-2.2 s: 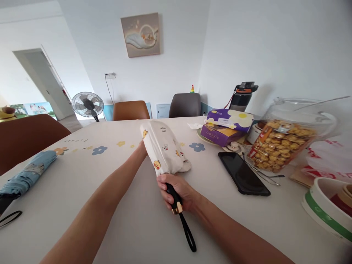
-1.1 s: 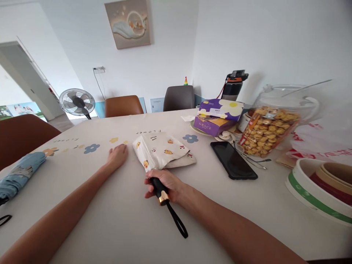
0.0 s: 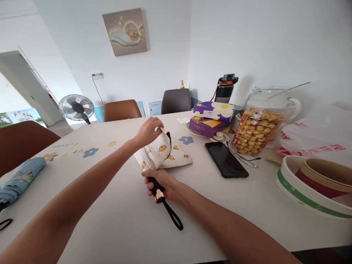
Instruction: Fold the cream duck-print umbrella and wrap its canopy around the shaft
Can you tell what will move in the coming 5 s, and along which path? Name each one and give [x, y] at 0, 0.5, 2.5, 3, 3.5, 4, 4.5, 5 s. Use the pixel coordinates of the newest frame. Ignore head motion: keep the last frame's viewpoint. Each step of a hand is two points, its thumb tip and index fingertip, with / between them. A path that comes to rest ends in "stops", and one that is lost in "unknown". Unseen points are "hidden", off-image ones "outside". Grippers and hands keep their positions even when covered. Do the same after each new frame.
cream duck-print umbrella: [157, 158] [150, 154] [148, 155] [151, 155] [148, 152] [157, 150] [157, 148] [157, 146]
left hand: [160, 129]/[164, 131] [107, 146]/[114, 145] [135, 131]/[133, 136] [137, 128]/[131, 134] [125, 123]/[123, 129] [137, 134]/[137, 132] [145, 122]/[152, 128] [141, 121]/[150, 126]

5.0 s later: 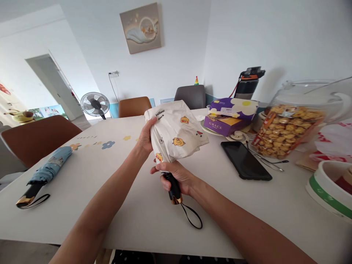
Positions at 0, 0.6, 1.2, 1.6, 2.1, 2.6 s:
cream duck-print umbrella: [172, 142] [174, 153] [174, 155] [169, 152] stops
left hand: [157, 117]/[165, 122] [164, 123]/[164, 121] [176, 133]/[183, 137] [135, 141]/[139, 140] [129, 151]/[132, 151] [134, 148]/[139, 146]
right hand: [156, 166]/[157, 164] [158, 162]/[161, 167] [158, 161]/[162, 166] [161, 154]/[162, 163] [164, 154]/[166, 163] [164, 161]/[169, 164]

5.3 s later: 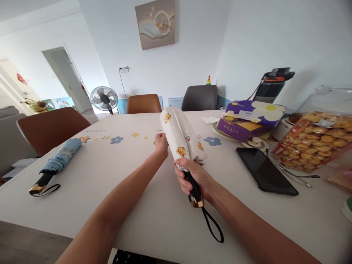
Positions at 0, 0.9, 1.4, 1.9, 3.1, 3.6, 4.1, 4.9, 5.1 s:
cream duck-print umbrella: [180, 145] [185, 157] [188, 159] [191, 159] [179, 155] [178, 153] [182, 154] [180, 153] [178, 156]
right hand: [175, 161]/[177, 167] [168, 167]/[174, 171] [170, 168]/[173, 169] [169, 166]/[174, 168] [174, 163]/[179, 166] [172, 168]/[175, 170] [172, 167]/[176, 169] [167, 167]/[167, 169] [166, 171]/[169, 173]

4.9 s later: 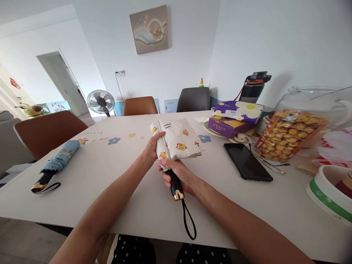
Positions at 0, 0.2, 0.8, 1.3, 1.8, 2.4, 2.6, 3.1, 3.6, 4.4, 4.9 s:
cream duck-print umbrella: [172, 148] [170, 152] [172, 156] [174, 157] [167, 154] [163, 154] [163, 152] [164, 151] [167, 148] [165, 150] [167, 150]
left hand: [165, 132]/[171, 135] [160, 132]/[164, 135] [177, 139]/[182, 134] [184, 143]/[190, 140] [135, 141]/[135, 138] [128, 153]/[122, 154] [127, 154]/[121, 156] [133, 147]/[139, 144] [152, 135]/[150, 130] [159, 139]/[161, 137] [157, 134]/[163, 138]
right hand: [160, 160]/[161, 162] [159, 164]/[162, 166] [158, 162]/[160, 166] [157, 166]/[160, 168] [157, 164]/[159, 167] [160, 159]/[164, 168] [162, 163]/[166, 166] [162, 163]/[167, 164] [166, 157]/[169, 166] [158, 167]/[160, 171] [158, 165]/[161, 169]

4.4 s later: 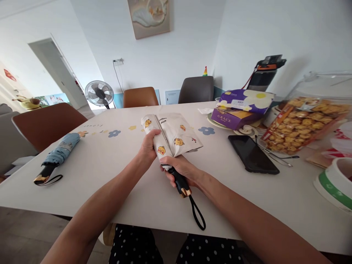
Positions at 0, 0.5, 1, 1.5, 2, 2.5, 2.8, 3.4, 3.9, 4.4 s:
cream duck-print umbrella: [168, 142] [169, 143] [176, 147] [176, 146] [178, 148] [172, 145] [171, 145] [173, 141] [170, 142] [160, 148]
left hand: [161, 131]/[163, 129] [159, 126]/[165, 130] [158, 134]/[156, 132] [194, 145]/[205, 144] [193, 126]/[200, 127] [143, 144]/[147, 140] [138, 143]/[143, 141] [137, 144]/[144, 144] [138, 141]/[143, 137] [131, 129]/[130, 135]
right hand: [160, 160]/[163, 164] [160, 158]/[164, 162] [164, 154]/[167, 156] [163, 157]/[165, 159] [162, 157]/[165, 160] [162, 155]/[163, 158] [176, 139]/[168, 157] [169, 143]/[172, 154] [168, 152]/[175, 158] [159, 162]/[167, 166]

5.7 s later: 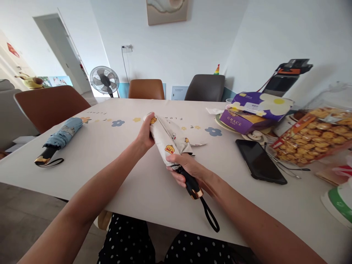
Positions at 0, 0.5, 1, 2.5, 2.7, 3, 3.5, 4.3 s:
cream duck-print umbrella: [171, 145] [166, 142] [179, 147] [179, 143] [176, 142] [176, 142] [181, 144] [187, 147]
left hand: [154, 113]/[161, 120] [150, 114]/[158, 120] [152, 120]/[149, 118] [181, 135]/[178, 137] [174, 132]/[175, 133] [174, 130]/[176, 136] [175, 132]/[171, 135] [200, 138]/[203, 141]
right hand: [167, 158]/[172, 167] [163, 158]/[158, 162] [167, 151]/[169, 157] [167, 154]/[170, 156] [172, 145]/[169, 151] [175, 141]/[166, 150] [170, 152]/[170, 154] [171, 153]/[174, 154]

